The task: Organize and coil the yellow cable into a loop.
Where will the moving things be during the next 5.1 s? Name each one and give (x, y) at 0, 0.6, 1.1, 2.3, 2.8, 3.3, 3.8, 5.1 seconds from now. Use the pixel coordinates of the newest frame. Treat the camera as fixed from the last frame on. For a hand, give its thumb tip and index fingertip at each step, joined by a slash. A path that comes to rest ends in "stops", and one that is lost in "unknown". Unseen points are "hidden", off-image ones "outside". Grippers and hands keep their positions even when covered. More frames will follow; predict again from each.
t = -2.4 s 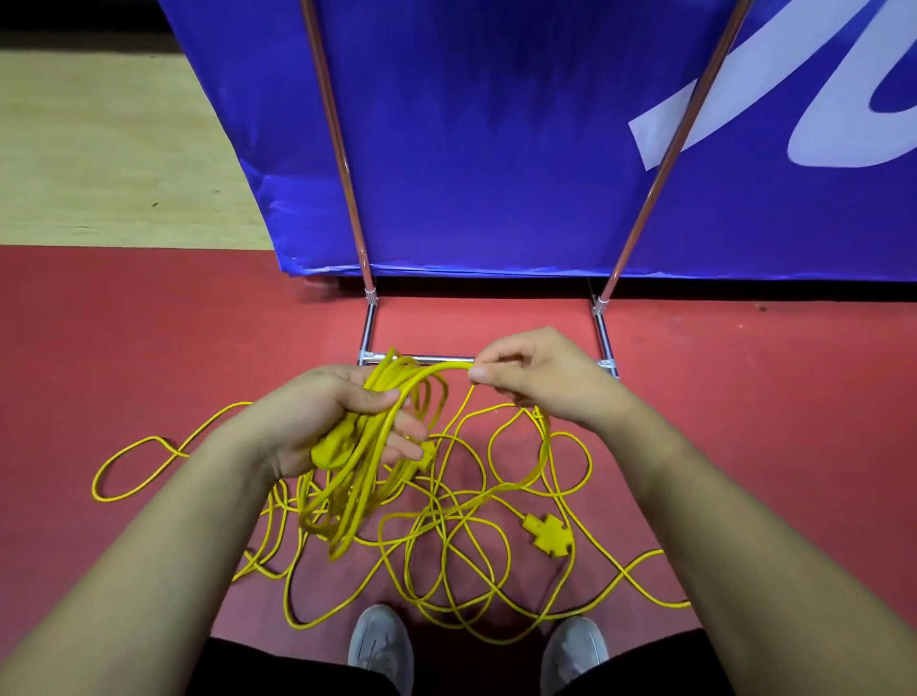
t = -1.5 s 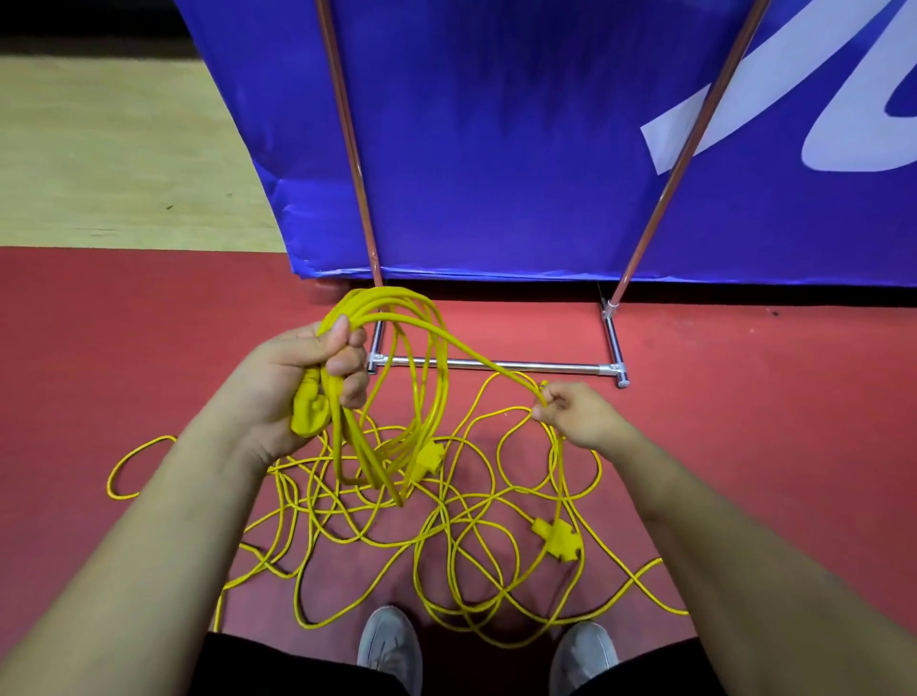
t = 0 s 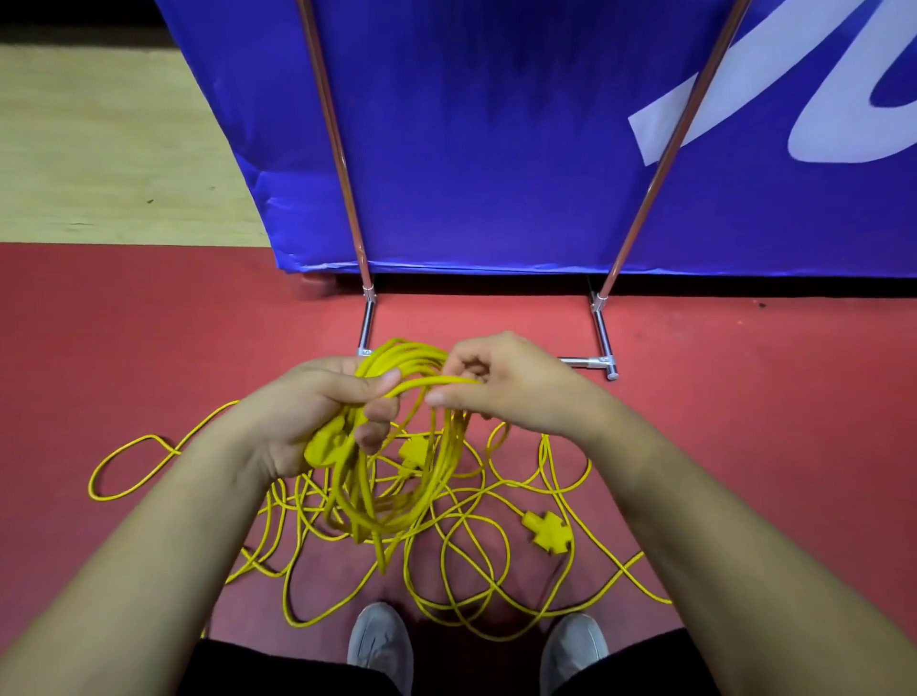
yellow extension cable: (390, 431) (384, 449) (381, 418) (393, 426) (355, 427) (364, 411) (391, 426) (358, 350)
left hand: (412, 388)/(403, 388) (412, 391)/(416, 423) (392, 365)/(390, 386) (415, 387)/(413, 378) (381, 382)/(395, 382) (385, 376)/(374, 372) (390, 388)/(405, 396) (307, 281)/(326, 296)
right hand: (433, 398)/(455, 401) (438, 387)/(440, 391) (492, 385)/(508, 387) (443, 358)/(457, 368) (482, 363)/(471, 364) (492, 396)/(508, 408) (485, 338)/(479, 351) (520, 371)/(522, 378)

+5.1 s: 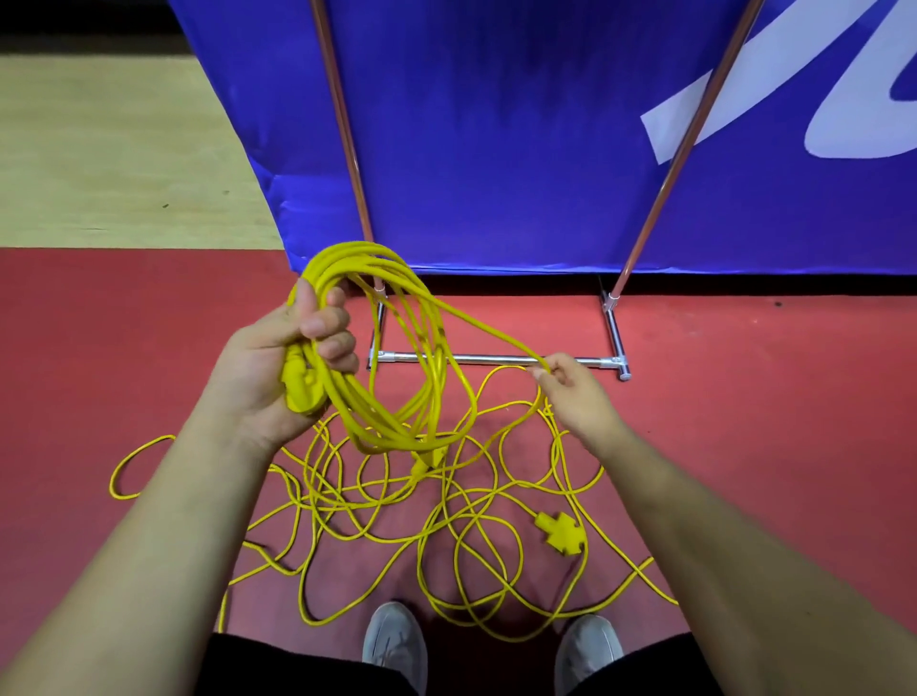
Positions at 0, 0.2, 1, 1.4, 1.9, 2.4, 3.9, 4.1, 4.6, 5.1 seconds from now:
yellow extension cable: (375, 352) (354, 365) (419, 404) (406, 442) (365, 417) (408, 417) (400, 423) (427, 436) (393, 451) (369, 430)
left hand: (327, 284)/(346, 299) (349, 296)/(359, 310) (413, 340)/(406, 343) (431, 390)/(441, 406) (387, 377)/(386, 381) (434, 378)/(449, 383) (434, 390)/(438, 396) (435, 374)/(427, 371) (419, 388)/(433, 409) (393, 378)/(391, 382)
right hand: (535, 372)/(537, 379) (534, 365)/(538, 380) (510, 399)/(519, 409) (449, 392)/(457, 399) (528, 374)/(529, 384) (460, 346)/(472, 371) (469, 423)/(474, 430) (492, 369)/(501, 377) (473, 368)/(472, 376) (526, 384)/(526, 384)

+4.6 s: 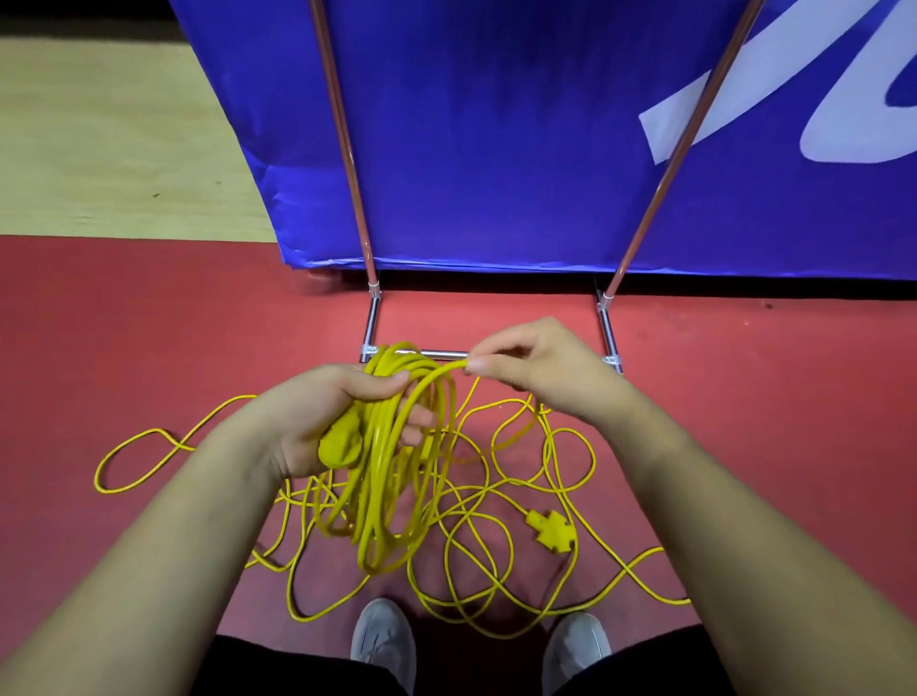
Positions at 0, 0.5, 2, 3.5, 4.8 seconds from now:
yellow extension cable: (384, 448) (360, 425) (396, 401) (361, 421) (390, 438)
left hand: (412, 384)/(426, 405) (386, 373)/(383, 377) (367, 334)/(371, 346) (377, 361)/(387, 370) (408, 374)/(422, 386)
right hand: (468, 364)/(466, 372) (520, 381)/(520, 382) (535, 391)/(551, 400) (479, 352)/(466, 360) (459, 348)/(462, 350)

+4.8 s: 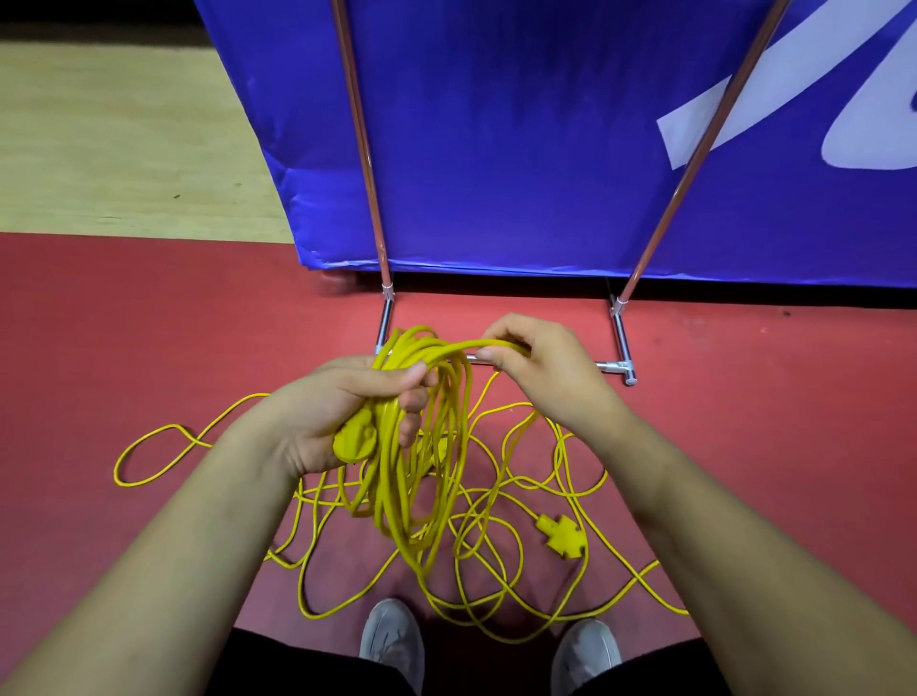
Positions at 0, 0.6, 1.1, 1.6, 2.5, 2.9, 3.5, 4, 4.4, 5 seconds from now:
yellow extension cable: (408, 438) (383, 373) (397, 405) (401, 434) (406, 447) (412, 446) (424, 410) (377, 399) (443, 444) (417, 445)
left hand: (430, 375)/(442, 388) (342, 292)/(360, 306) (442, 384)/(447, 375) (437, 377)/(444, 383) (418, 378)/(434, 394) (456, 386)/(457, 407) (389, 345)/(412, 349) (415, 370)/(417, 379) (462, 378)/(453, 381) (450, 391)/(461, 402)
right hand: (476, 350)/(479, 353) (536, 413)/(551, 418) (468, 417)/(472, 429) (509, 361)/(507, 369) (486, 377)/(479, 374) (458, 384)/(472, 362) (558, 406)/(571, 409) (496, 465)/(503, 468) (485, 354)/(493, 352) (456, 394)/(460, 390)

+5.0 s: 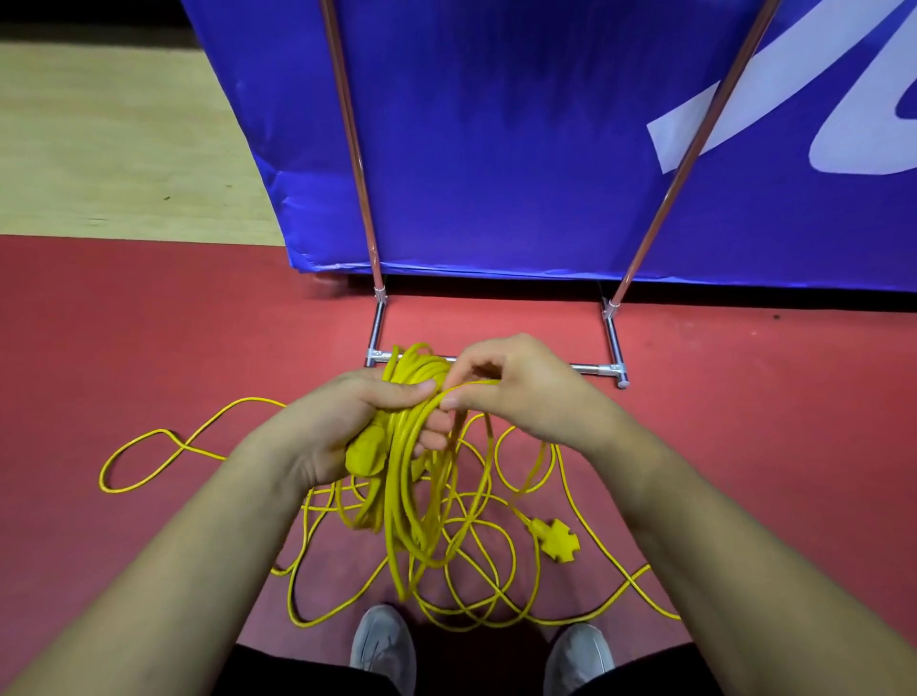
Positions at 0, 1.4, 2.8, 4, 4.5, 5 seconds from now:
yellow extension cable: (404, 452) (396, 442) (376, 382) (384, 432) (400, 443) (408, 442)
left hand: (438, 397)/(448, 408) (423, 395)/(428, 399) (353, 303)/(357, 320) (402, 371)/(420, 385) (434, 399)/(453, 404) (423, 382)/(439, 395)
right hand: (444, 400)/(449, 396) (505, 402)/(513, 409) (544, 451)/(558, 448) (497, 341)/(491, 356) (459, 397)/(457, 405) (502, 369)/(497, 373)

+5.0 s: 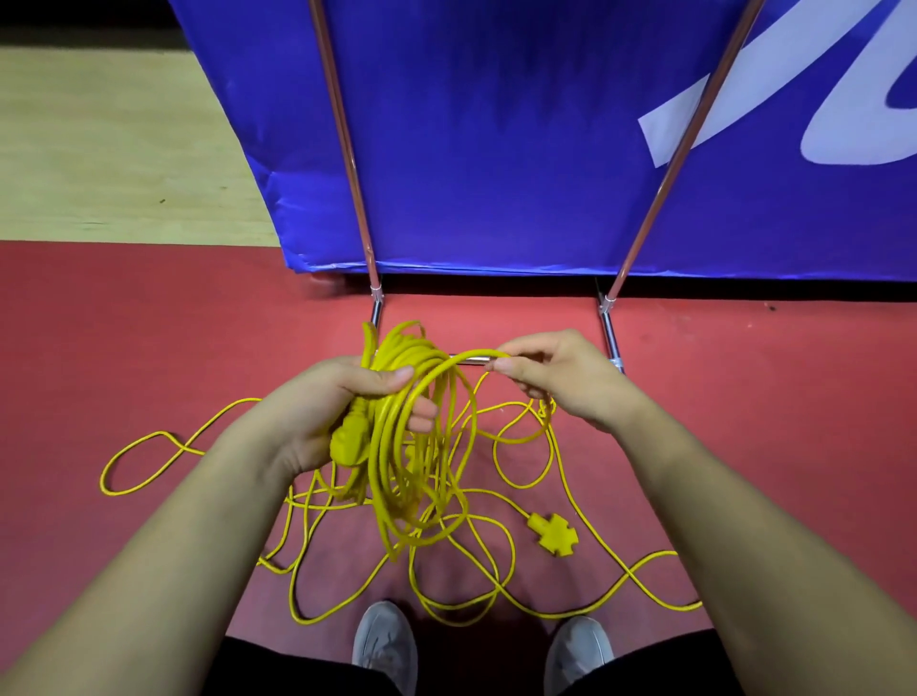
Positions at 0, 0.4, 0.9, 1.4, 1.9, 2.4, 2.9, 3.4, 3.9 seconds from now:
yellow extension cable: (401, 438) (407, 441) (404, 458) (392, 433) (358, 409) (373, 427) (413, 428) (391, 439) (401, 442)
left hand: (414, 378)/(430, 391) (419, 376)/(419, 382) (438, 391)/(430, 414) (400, 361)/(396, 362) (361, 345)/(354, 347) (408, 375)/(408, 379) (409, 364)/(413, 359) (417, 394)/(433, 395) (417, 389)/(414, 387)
right hand: (493, 365)/(488, 368) (478, 398)/(497, 409) (438, 393)/(443, 398) (500, 405)/(509, 415) (515, 354)/(523, 365) (462, 430)/(482, 441) (495, 407)/(507, 418) (456, 386)/(464, 402) (503, 428)/(512, 437)

